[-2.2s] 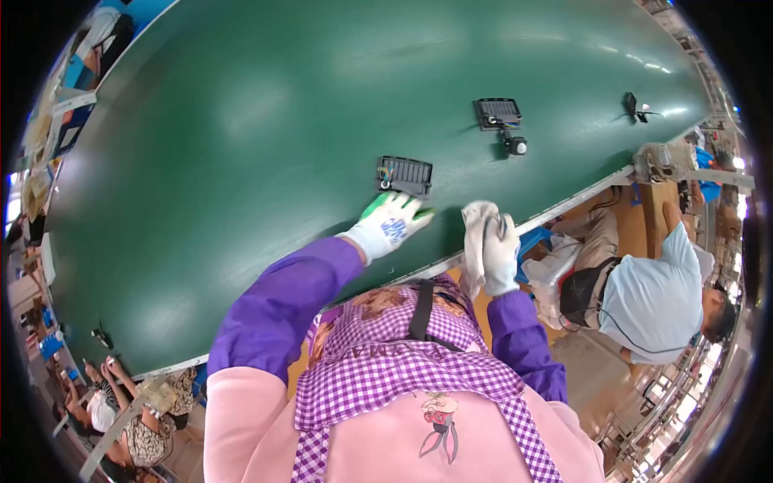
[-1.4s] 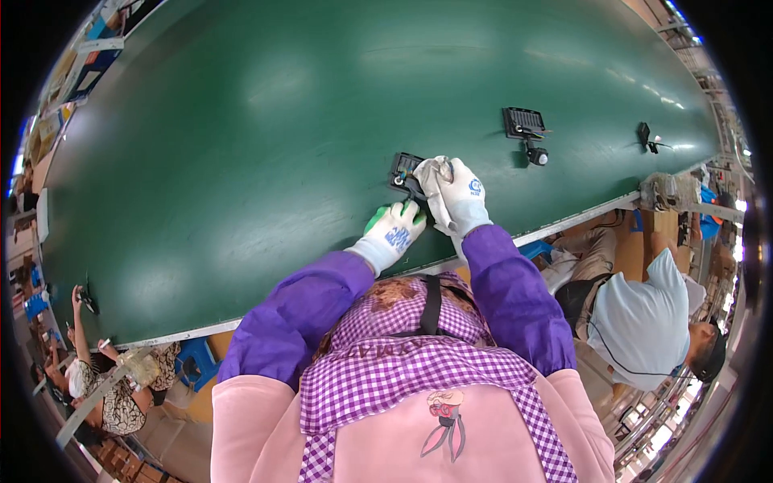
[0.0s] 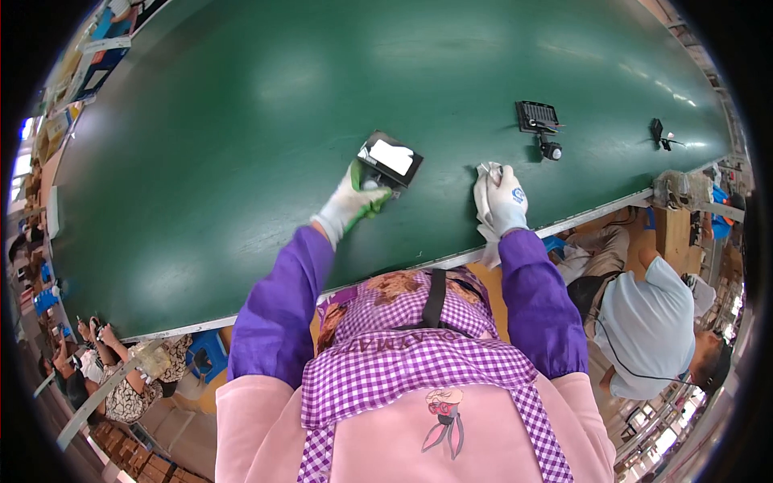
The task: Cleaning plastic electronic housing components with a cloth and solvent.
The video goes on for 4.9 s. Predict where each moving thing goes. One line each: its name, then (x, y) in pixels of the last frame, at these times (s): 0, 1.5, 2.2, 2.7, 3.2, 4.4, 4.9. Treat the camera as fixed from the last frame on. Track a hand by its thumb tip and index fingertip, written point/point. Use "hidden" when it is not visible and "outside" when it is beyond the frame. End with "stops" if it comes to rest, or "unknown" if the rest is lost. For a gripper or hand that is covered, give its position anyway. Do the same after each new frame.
black floodlight with motion sensor: (388, 165) (359, 168) (354, 189) (356, 177) (338, 191) (357, 184) (370, 161)
white cleaning cloth: (484, 203) (393, 167) (382, 189) (395, 157) (375, 188) (382, 184) (438, 207)
left hand: (386, 192)/(371, 162) (402, 219)/(377, 171) (406, 218)/(387, 186) (403, 218)/(378, 176) (401, 213)/(378, 168) (405, 217)/(388, 179) (400, 212)/(387, 177)
right hand: (492, 173)/(499, 175) (386, 159)/(392, 153) (375, 185)/(377, 174) (382, 145)/(389, 140) (369, 175)/(374, 165) (379, 180)/(383, 168) (432, 196)/(434, 185)

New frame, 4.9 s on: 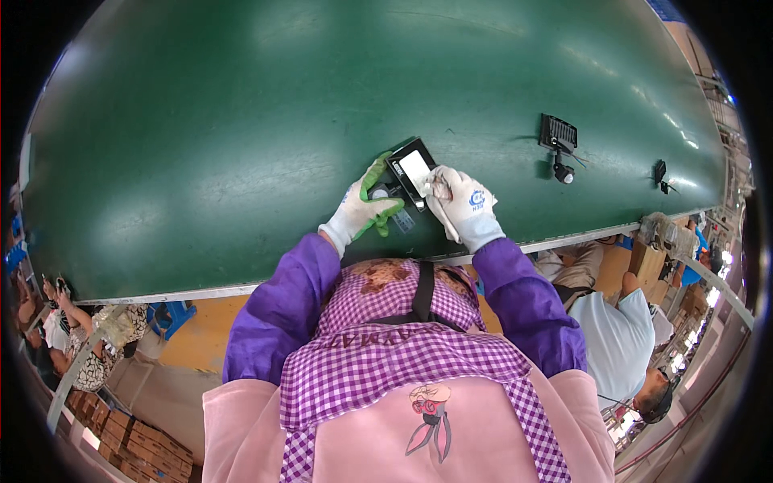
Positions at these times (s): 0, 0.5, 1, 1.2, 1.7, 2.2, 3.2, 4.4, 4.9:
black floodlight with motion sensor: (408, 176) (407, 180) (409, 192) (412, 172) (436, 193) (269, 197) (93, 300) stops
black floodlight with motion sensor: (559, 142) (559, 142) (559, 142) (559, 142) (559, 142) (559, 142) (528, 170) (418, 188) (426, 194)
white cleaning cloth: (438, 203) (427, 171) (412, 171) (424, 214) (419, 157) (468, 222) (526, 250) (488, 205) (492, 194)
blue utility knife: hidden hidden hidden hidden hidden hidden (536, 249) (505, 188) (505, 176)
left hand: (400, 205)/(391, 160) (397, 202)/(389, 162) (397, 201)/(394, 171) (399, 200)/(389, 159) (399, 201)/(389, 157) (230, 210)/(237, 205) (495, 197)/(509, 186) (408, 172)/(397, 160) (410, 203)/(405, 189)
right hand: (435, 191)/(438, 178) (404, 156)/(410, 149) (394, 154)/(403, 153) (407, 201)/(411, 184) (414, 135)/(421, 129) (466, 210)/(475, 204) (533, 238)/(530, 236) (502, 186)/(501, 192) (502, 177)/(505, 178)

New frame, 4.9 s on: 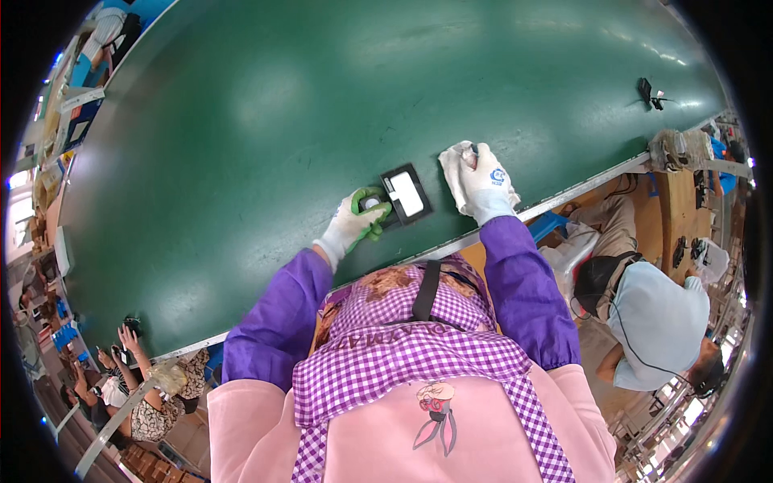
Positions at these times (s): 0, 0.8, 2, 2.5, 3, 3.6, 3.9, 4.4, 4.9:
white cleaning cloth: (457, 174) (422, 183) (370, 156) (374, 163) (456, 156) stops
blue utility knife: (471, 155) hidden hidden hidden (470, 187) (434, 239) (434, 233) (447, 202) (439, 187)
left hand: (385, 209)/(381, 199) (405, 220)/(378, 175) (408, 225)/(390, 181) (404, 223)/(396, 186) (400, 222)/(379, 181) (408, 225)/(381, 189) (407, 225)/(376, 186) (398, 220)/(378, 182) (399, 219)/(383, 179)
right hand: (467, 157)/(475, 157) (429, 172)/(435, 173) (386, 150)/(392, 148) (396, 154)/(401, 146) (450, 187)/(466, 176) (434, 214)/(435, 232) (434, 205)/(433, 221) (436, 189)/(445, 202) (424, 172)/(436, 185)

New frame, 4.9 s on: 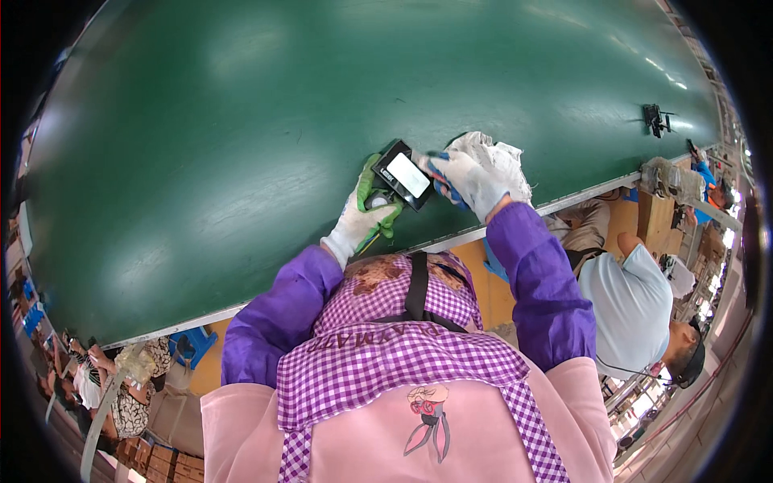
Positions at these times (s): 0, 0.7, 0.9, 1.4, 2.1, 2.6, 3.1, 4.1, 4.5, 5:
black floodlight with motion sensor: (399, 180) (401, 182) (398, 181) (386, 180) (388, 185) (390, 182) (396, 165) (394, 165) (394, 169) (401, 170)
blue utility knife: (441, 179) (432, 169) (432, 167) (429, 145) (396, 154) (408, 152) (399, 169) (401, 153) (400, 160) (400, 168)
left hand: (396, 209)/(379, 161) (395, 211)/(380, 161) (389, 209)/(376, 158) (367, 200)/(375, 155) (370, 204)/(378, 159) (375, 201)/(383, 159) (400, 205)/(385, 159) (405, 205)/(386, 156) (411, 205)/(387, 153) (414, 207)/(388, 156)
right hand: (426, 160)/(437, 175) (421, 153)/(426, 166) (422, 150)/(425, 161) (422, 141)/(428, 151) (393, 153)/(405, 156) (395, 151)/(407, 153) (403, 185)/(404, 167) (400, 165)/(409, 157) (403, 154)/(412, 151) (408, 154)/(417, 147)

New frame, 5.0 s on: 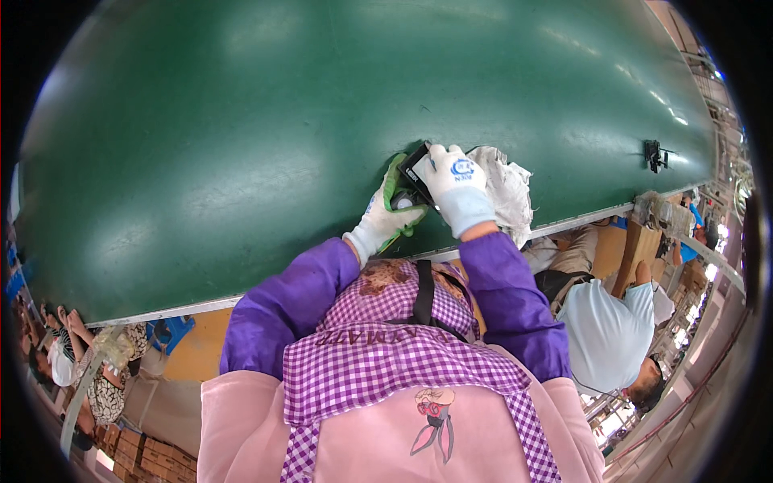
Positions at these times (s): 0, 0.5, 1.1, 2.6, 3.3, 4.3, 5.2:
black floodlight with motion sensor: (414, 176) (418, 176) (411, 176) (408, 179) (391, 184) (411, 185) (393, 186)
white cleaning cloth: (505, 191) (505, 191) (505, 191) (500, 195) (471, 200) (445, 172) (424, 195)
left hand: (423, 214)/(402, 161) (419, 214)/(406, 162) (413, 216)/(411, 168) (387, 197)/(391, 152) (402, 211)/(403, 182) (408, 212)/(405, 160) (408, 208)/(408, 170)
right hand: (424, 162)/(433, 157) (425, 199)/(423, 188) (422, 195)/(417, 178) (479, 170)/(490, 159) (395, 170)/(397, 155) (428, 145)/(436, 142) (397, 167)/(400, 157)

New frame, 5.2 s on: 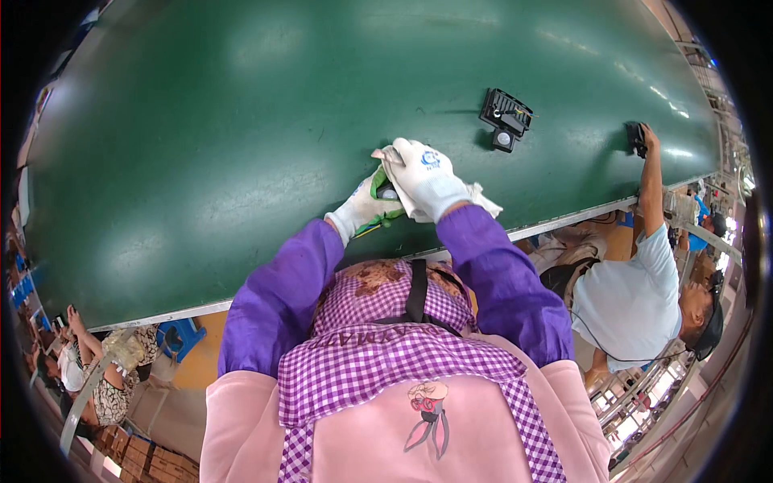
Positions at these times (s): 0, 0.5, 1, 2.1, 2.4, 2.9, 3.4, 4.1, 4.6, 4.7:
black floodlight with motion sensor: (390, 188) (410, 167) (412, 175) (413, 175) (412, 174) (403, 174) (405, 181) (395, 173) (406, 184) (385, 181)
white cleaning cloth: (411, 188) (446, 208) (463, 210) (455, 225) (447, 224) (462, 203) (430, 219) (457, 200) (452, 192) (477, 199)
left hand: (406, 208)/(404, 173) (410, 209)/(404, 165) (405, 211)/(403, 159) (406, 205)/(402, 166) (405, 204)/(394, 159) (400, 207)/(378, 159) (408, 215)/(379, 166) (399, 209)/(385, 171) (398, 214)/(380, 167) (362, 210)/(349, 174)
right hand: (392, 169)/(395, 160) (402, 190)/(401, 181) (425, 179)/(432, 175) (433, 198)/(438, 195) (436, 188)/(445, 191) (456, 186)/(463, 180) (436, 187)/(436, 190) (408, 192)/(408, 178) (441, 171)/(449, 164) (468, 180)/(475, 174)

